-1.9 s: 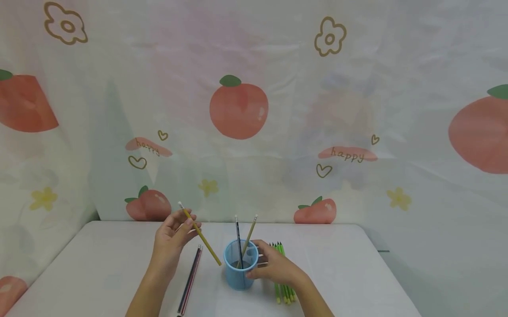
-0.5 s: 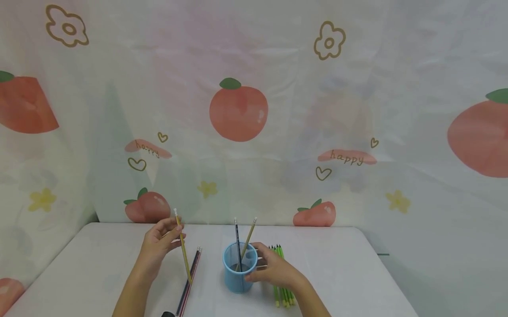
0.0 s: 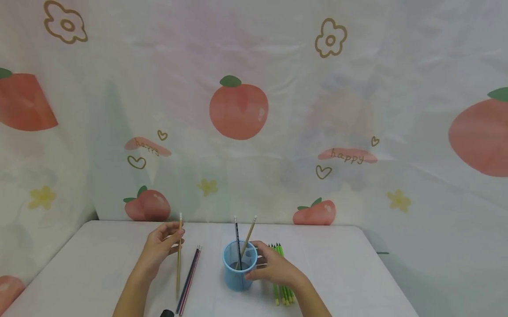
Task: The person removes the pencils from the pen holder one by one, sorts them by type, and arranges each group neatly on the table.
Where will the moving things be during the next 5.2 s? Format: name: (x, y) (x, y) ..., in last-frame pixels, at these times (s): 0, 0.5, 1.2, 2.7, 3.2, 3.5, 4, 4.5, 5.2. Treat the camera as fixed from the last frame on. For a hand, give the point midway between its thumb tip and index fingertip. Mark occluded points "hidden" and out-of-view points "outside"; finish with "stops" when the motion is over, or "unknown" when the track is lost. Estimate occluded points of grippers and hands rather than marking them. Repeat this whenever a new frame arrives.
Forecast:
yellow pencil with white eraser: (179, 256) (179, 263) (181, 273) (185, 279) stops
left hand: (193, 227) (196, 236) (200, 246) (215, 231) (219, 226) (227, 228) (237, 227) (242, 229) (237, 231)

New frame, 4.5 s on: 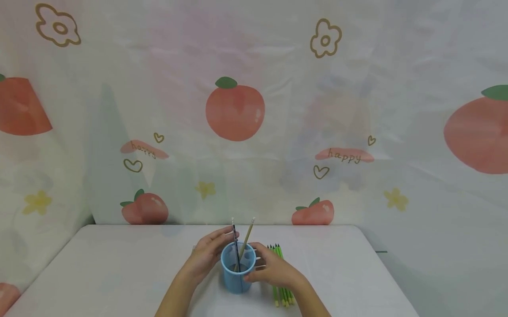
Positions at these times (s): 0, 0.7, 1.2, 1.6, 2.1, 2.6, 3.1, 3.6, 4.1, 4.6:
dark blue pencil with white eraser: (237, 246) (227, 248) (224, 246) (222, 244) (219, 243) (217, 241) (212, 239) (204, 238) (194, 240) (188, 244)
left hand: (240, 231) (235, 233) (230, 230) (228, 227) (225, 224) (222, 222) (214, 217) (206, 215) (202, 216) (200, 217)

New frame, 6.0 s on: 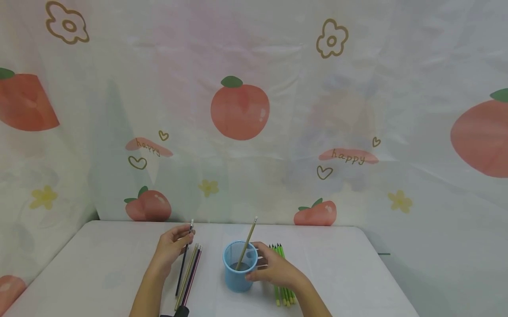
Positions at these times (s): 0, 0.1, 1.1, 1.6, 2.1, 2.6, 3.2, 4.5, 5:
dark blue pencil with white eraser: (184, 259) (184, 260) (183, 272) stops
yellow pencil with white eraser: (248, 242) (248, 242) (248, 242) (248, 242) (248, 242) (248, 242) (248, 242) (226, 231) (222, 230)
left hand: (202, 229) (202, 231) (202, 243) (202, 243) (199, 248) (207, 239) (229, 223) (239, 227) (234, 223)

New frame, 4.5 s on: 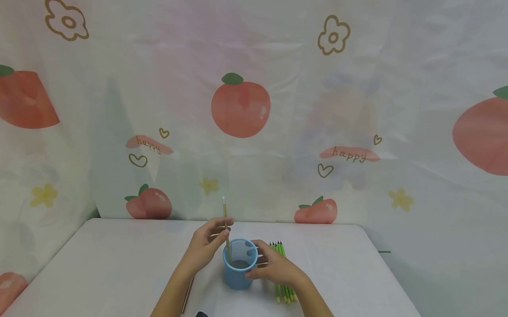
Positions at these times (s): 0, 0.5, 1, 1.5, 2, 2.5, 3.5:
yellow pencil with white eraser: (227, 229) (222, 228) (220, 227) (215, 225) (204, 225) (198, 234) (178, 270)
left hand: (240, 225) (235, 221) (232, 219) (221, 213) (212, 211) (209, 219) (195, 250)

